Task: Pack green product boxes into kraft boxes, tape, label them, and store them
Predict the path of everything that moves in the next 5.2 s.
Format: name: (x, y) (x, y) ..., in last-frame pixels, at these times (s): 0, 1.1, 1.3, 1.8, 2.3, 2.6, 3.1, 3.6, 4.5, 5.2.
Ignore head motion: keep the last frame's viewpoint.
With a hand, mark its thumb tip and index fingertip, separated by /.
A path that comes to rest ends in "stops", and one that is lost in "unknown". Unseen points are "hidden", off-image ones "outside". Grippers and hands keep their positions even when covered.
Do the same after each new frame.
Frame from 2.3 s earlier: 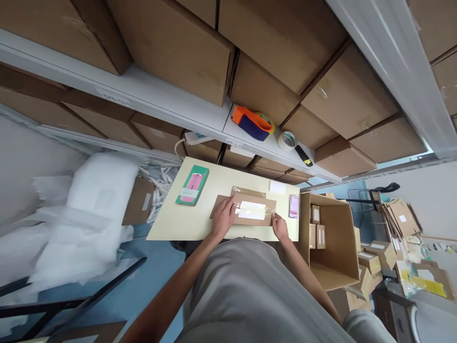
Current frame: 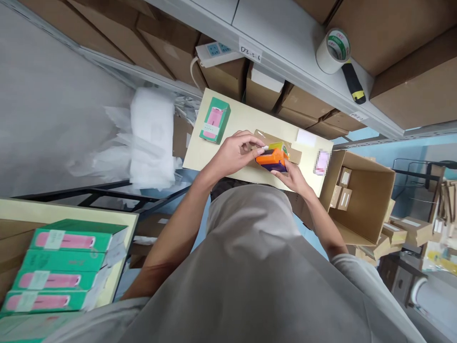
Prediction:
small kraft cardboard box: (280, 148) (280, 148) (280, 148) (266, 151) (268, 150) (277, 153) (288, 156) (301, 157) (282, 155) (265, 148)
orange and blue tape dispenser: (273, 158) (291, 160) (291, 158) (289, 158) (290, 161) (317, 172) (320, 173) (298, 171) (304, 171) (304, 174)
left hand: (265, 150)/(262, 147) (238, 144)/(235, 147) (239, 144)/(236, 146) (251, 148)/(248, 149) (258, 149)/(254, 150) (258, 150)/(255, 151) (258, 151)/(254, 150) (256, 150)/(253, 150) (242, 148)/(239, 148) (250, 151)/(241, 149)
right hand: (270, 170)/(269, 160) (287, 165)/(299, 167) (284, 160)/(298, 165) (284, 159)/(298, 164) (285, 160)/(297, 167) (309, 171)/(324, 180) (317, 175)/(327, 181) (300, 172)/(308, 173) (298, 171)/(300, 166) (278, 159)/(285, 155)

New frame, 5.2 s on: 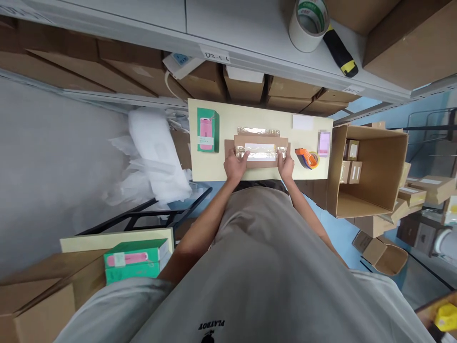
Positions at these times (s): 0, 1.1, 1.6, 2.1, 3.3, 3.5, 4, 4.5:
small kraft cardboard box: (260, 150) (254, 148) (254, 145) (252, 152) (252, 153) (252, 155) (220, 197) outside
left hand: (247, 152)/(239, 152) (223, 151)/(224, 142) (221, 152)/(222, 147) (214, 153)/(220, 145) (216, 152)/(205, 138) (216, 154)/(209, 141) (191, 222)/(175, 218) outside/(108, 342)
right hand: (277, 153)/(284, 146) (279, 150)/(280, 148) (280, 158)/(280, 155) (284, 163)/(285, 159) (283, 160)/(291, 153) (286, 162)/(285, 163) (264, 167)/(266, 167) (147, 253)/(162, 241)

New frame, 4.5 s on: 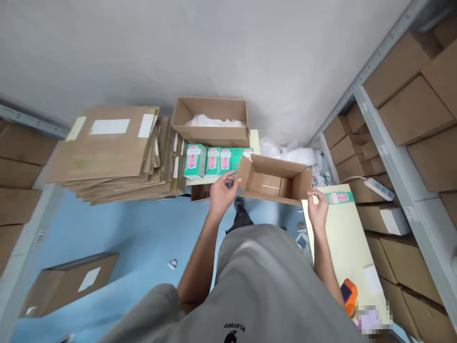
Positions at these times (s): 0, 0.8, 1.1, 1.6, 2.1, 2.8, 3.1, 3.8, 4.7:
small kraft cardboard box: (273, 181) (203, 146) (197, 140) (206, 146) (206, 147) (208, 146) (206, 145) (204, 143) (207, 145)
white foam padding piece: hidden hidden hidden hidden (228, 128) (215, 137) (222, 150) (213, 152) (213, 152)
white foam padding piece: hidden hidden hidden hidden hidden hidden hidden (186, 119) (200, 135)
left hand: (239, 179)/(236, 172) (176, 152)/(173, 146) (147, 105)/(146, 96) (188, 134)/(193, 128) (187, 135)/(194, 135) (188, 131)/(198, 132) (182, 130)/(195, 129) stops
right hand: (309, 192)/(307, 196) (236, 144)/(243, 150) (223, 116)/(230, 120) (220, 132)/(222, 127) (222, 130)/(224, 131) (208, 128)/(212, 135) (217, 144)/(218, 149) (203, 133)/(200, 130) (217, 147)/(222, 151)

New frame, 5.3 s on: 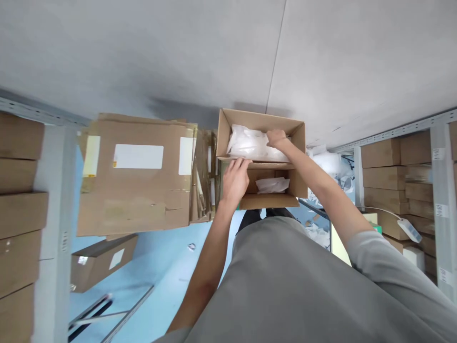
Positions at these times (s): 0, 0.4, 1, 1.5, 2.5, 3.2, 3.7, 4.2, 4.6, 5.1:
small kraft cardboard box: (270, 185) (269, 185) (268, 188) (269, 187) (362, 276) (375, 284) (374, 286) (379, 289) (377, 293) (365, 279)
green and pink product box: (376, 229) (376, 229) (376, 229) (376, 229) (376, 229) (376, 229) (368, 233) (385, 236) (395, 287) (368, 282)
white foam padding piece: (272, 185) (272, 185) (272, 185) (269, 194) (358, 272) (368, 279) (365, 278) (365, 278) (365, 278) hidden
white foam padding piece: hidden (265, 133) (267, 180) (278, 187) (368, 282) (381, 294) (381, 296) (381, 296) (381, 296) hidden
left hand: (242, 170)/(253, 163) (243, 170)/(254, 161) (242, 169)/(252, 157) (238, 194)/(231, 192) (344, 242)/(340, 239) (367, 257)/(361, 252) (361, 234)/(359, 225) (375, 240)/(373, 231) (381, 275)/(392, 273) (358, 266)/(364, 268)
right hand: (269, 146)/(270, 140) (274, 138)/(273, 136) (273, 193)/(271, 184) (305, 190)/(304, 190) (375, 312)/(364, 311) (386, 315)/(371, 309) (384, 317)/(367, 308) (388, 321)/(374, 313) (383, 305)/(379, 299) (362, 291)/(370, 283)

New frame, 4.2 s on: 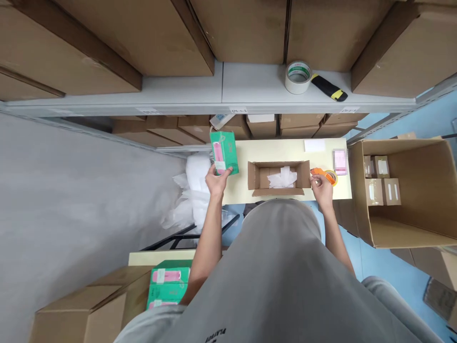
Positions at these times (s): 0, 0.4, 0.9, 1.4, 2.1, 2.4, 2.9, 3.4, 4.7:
small kraft cardboard box: (278, 178) (282, 183) (279, 180) (279, 180) (281, 177) (259, 188) (143, 304) outside outside
green and pink product box: (224, 152) (270, 165) (281, 178) (281, 178) (278, 177) (253, 193) outside outside outside
left hand: (231, 167)/(224, 163) (258, 181)/(257, 163) (266, 186)/(272, 173) (267, 179)/(272, 172) (251, 181)/(251, 182) (225, 199)/(226, 200) outside outside outside
right hand: (310, 176)/(311, 179) (295, 178)/(296, 172) (293, 184)/(287, 169) (295, 178)/(291, 173) (305, 176)/(306, 178) (286, 180)/(290, 181) (167, 267)/(177, 255) (115, 326)/(124, 314) outside

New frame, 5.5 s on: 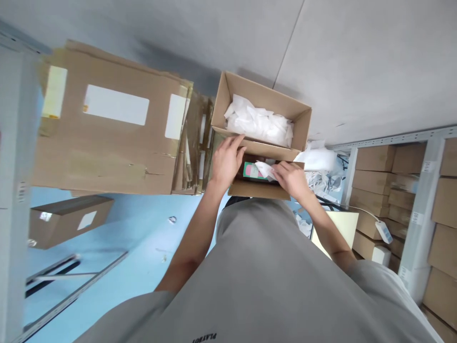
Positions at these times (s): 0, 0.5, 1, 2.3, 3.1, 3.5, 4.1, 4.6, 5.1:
small kraft cardboard box: (262, 172) (264, 174) (263, 173) (264, 177) (308, 206) (342, 253) (345, 273) (343, 270) (339, 267)
green and pink product box: (254, 171) (254, 171) (254, 171) hidden (325, 226) (352, 277) (352, 294) hidden hidden
white foam padding piece: hidden (248, 118) (241, 116) (260, 174) (305, 206) (340, 250) (344, 269) (344, 270) hidden
left hand: (243, 148)/(246, 135) (243, 148)/(245, 137) (242, 149)/(245, 140) (231, 175)/(221, 165) (285, 192)/(280, 192) (340, 235)/(337, 232) (345, 259)/(345, 254) (342, 263)/(340, 259) (340, 258)/(347, 256)
right hand: (273, 171)/(270, 170) (256, 126)/(253, 118) (243, 113)/(246, 119) (297, 181)/(303, 177) (322, 229)/(322, 230) (339, 275)/(337, 275) (341, 291)/(337, 289) (335, 283)/(335, 280) (335, 277)/(341, 279)

